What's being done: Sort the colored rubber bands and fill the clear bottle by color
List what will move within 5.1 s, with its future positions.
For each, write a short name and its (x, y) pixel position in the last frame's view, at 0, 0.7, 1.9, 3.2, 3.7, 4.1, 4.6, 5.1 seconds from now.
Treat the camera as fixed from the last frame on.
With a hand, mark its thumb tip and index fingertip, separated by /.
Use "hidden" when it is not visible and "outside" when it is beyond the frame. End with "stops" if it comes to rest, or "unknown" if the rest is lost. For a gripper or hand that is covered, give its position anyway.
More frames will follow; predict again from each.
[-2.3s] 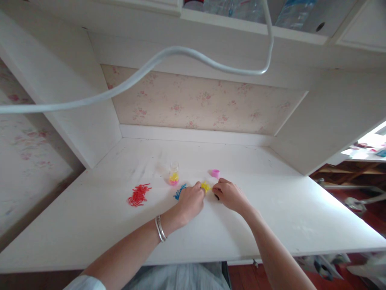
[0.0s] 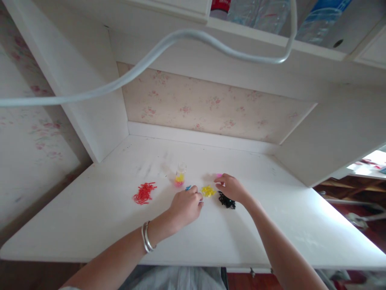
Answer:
yellow rubber band: hidden (215, 190) (187, 162) hidden hidden hidden hidden hidden
left hand: (201, 202)/(200, 204) (202, 192)/(203, 194) (176, 162)/(179, 163) (204, 191)/(205, 193) (207, 188)/(204, 190) (206, 190)/(204, 190) (180, 163)/(180, 164) (182, 162)/(181, 166)
right hand: (218, 184)/(214, 182) (218, 191)/(216, 192) (192, 160)/(190, 162) (217, 184)/(215, 187) (209, 166)/(204, 168) (189, 160)/(185, 162) (203, 174)/(199, 175) (212, 198)/(209, 198)

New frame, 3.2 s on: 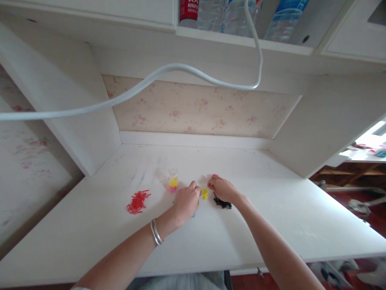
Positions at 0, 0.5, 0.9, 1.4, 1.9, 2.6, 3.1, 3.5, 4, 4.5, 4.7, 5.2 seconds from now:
yellow rubber band: hidden hidden hidden hidden hidden (209, 193) (179, 169) hidden hidden hidden hidden hidden
left hand: (197, 193)/(199, 195) (199, 190)/(197, 192) (199, 193)/(198, 192) (168, 168)/(169, 169) (171, 167)/(172, 170) (198, 200)/(197, 203) (176, 181)/(177, 182) (168, 167)/(171, 168) (190, 186)/(191, 189) (193, 192)/(195, 193) (195, 191)/(196, 192) (196, 187)/(196, 189)
right hand: (211, 185)/(210, 188) (198, 167)/(195, 170) (178, 164)/(175, 166) (194, 176)/(191, 178) (205, 200)/(203, 200) (211, 190)/(209, 193) (185, 167)/(182, 170) (186, 166)/(181, 166) (211, 194)/(211, 198) (215, 190)/(212, 194) (213, 196)/(213, 199) (213, 182)/(210, 184)

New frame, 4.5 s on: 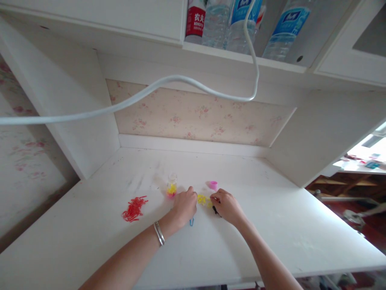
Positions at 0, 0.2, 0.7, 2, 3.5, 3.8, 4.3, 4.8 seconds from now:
yellow rubber band: hidden hidden hidden hidden (180, 174) (171, 173) (172, 174) hidden
left hand: (192, 199)/(194, 201) (193, 199)/(194, 200) (195, 195)/(195, 197) (178, 197)/(180, 198) (176, 176)/(176, 177) (166, 172)/(167, 174) (168, 174)/(169, 176) (169, 171)/(172, 173)
right hand: (214, 199)/(210, 202) (211, 204)/(211, 208) (212, 190)/(209, 191) (199, 179)/(196, 182) (217, 195)/(214, 200) (224, 202)/(221, 205) (212, 198)/(210, 203) (215, 192)/(211, 191)

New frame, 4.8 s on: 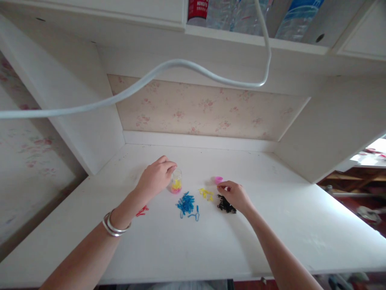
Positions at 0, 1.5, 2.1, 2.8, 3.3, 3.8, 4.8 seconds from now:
yellow rubber band: hidden hidden hidden (212, 189) (189, 173) (176, 173) hidden
left hand: (174, 167)/(176, 169) (199, 191)/(199, 191) (172, 169)/(173, 171) (193, 192)/(191, 195) (205, 199)/(207, 201) (200, 201)/(205, 197) (173, 169)/(172, 171)
right hand: (220, 187)/(217, 187) (185, 167)/(182, 168) (212, 195)/(209, 196) (215, 186)/(214, 190) (194, 171)/(192, 172) (178, 169)/(180, 171) (210, 192)/(209, 191)

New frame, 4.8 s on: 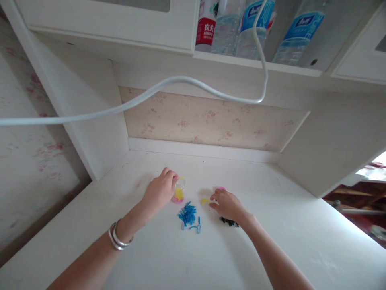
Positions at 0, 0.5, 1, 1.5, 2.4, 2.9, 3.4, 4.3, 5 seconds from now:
yellow rubber band: hidden hidden (195, 180) (179, 180) hidden hidden hidden hidden hidden
left hand: (176, 178)/(175, 179) (178, 175)/(179, 177) (176, 178)/(179, 180) (169, 185)/(173, 185) (199, 204)/(199, 207) (202, 203)/(204, 206) unknown
right hand: (212, 202)/(211, 201) (217, 200)/(215, 204) (198, 182)/(195, 184) (183, 179)/(180, 179) (211, 201)/(210, 204) (200, 181)/(197, 183) (188, 177)/(185, 180) (206, 193)/(204, 196) (183, 178)/(181, 181)

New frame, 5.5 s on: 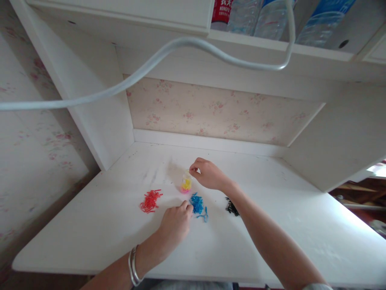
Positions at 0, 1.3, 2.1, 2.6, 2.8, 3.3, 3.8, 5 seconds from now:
blue rubber band: hidden (188, 169) (190, 172) (188, 180) (188, 180) (188, 180) hidden hidden
blue rubber band: hidden (205, 214) (207, 216) (202, 178) (191, 172) (186, 174) hidden hidden
blue rubber band: hidden hidden hidden (205, 219) (205, 219) (205, 219) (205, 219) (205, 182)
left hand: (188, 214)/(191, 213) (189, 168)/(188, 169) (188, 170)/(188, 171) (190, 188)/(191, 187) (193, 216)/(193, 211) (194, 215)/(195, 214) (191, 207)/(193, 209) (190, 170)/(189, 174)
right hand: (193, 171)/(190, 174) (210, 214)/(205, 218) (213, 216)/(207, 220) (207, 181)/(204, 182) (196, 172)/(193, 174) (189, 171)/(186, 174) (206, 191)/(203, 192) (209, 184)/(205, 186)

